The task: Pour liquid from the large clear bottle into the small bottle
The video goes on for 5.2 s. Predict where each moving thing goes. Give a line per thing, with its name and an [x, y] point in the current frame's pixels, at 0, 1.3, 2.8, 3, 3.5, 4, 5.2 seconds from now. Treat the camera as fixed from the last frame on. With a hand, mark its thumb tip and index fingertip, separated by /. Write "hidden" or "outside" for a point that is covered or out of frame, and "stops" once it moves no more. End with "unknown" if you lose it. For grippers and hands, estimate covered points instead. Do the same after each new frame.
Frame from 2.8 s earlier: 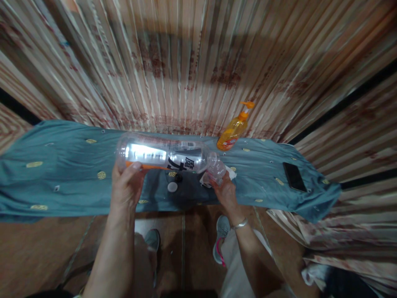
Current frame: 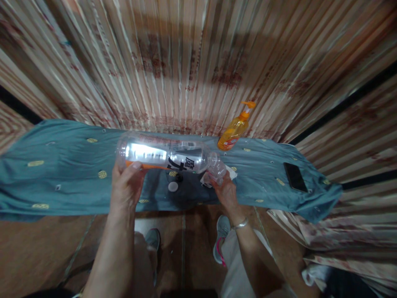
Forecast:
left hand: [143, 160]/[136, 146] [143, 161]/[136, 146] [142, 161]/[133, 142] [143, 160]/[129, 139] [143, 160]/[132, 141] [143, 161]/[134, 142] [143, 162]/[135, 145]

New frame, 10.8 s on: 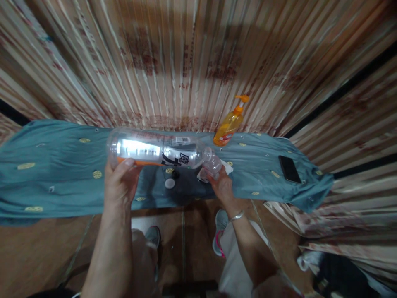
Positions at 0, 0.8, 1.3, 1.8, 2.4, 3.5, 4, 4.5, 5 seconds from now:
left hand: [137, 158]/[122, 134] [141, 157]/[126, 133] [141, 158]/[124, 134] [141, 160]/[127, 141] [140, 159]/[126, 138] [141, 159]/[124, 135] stops

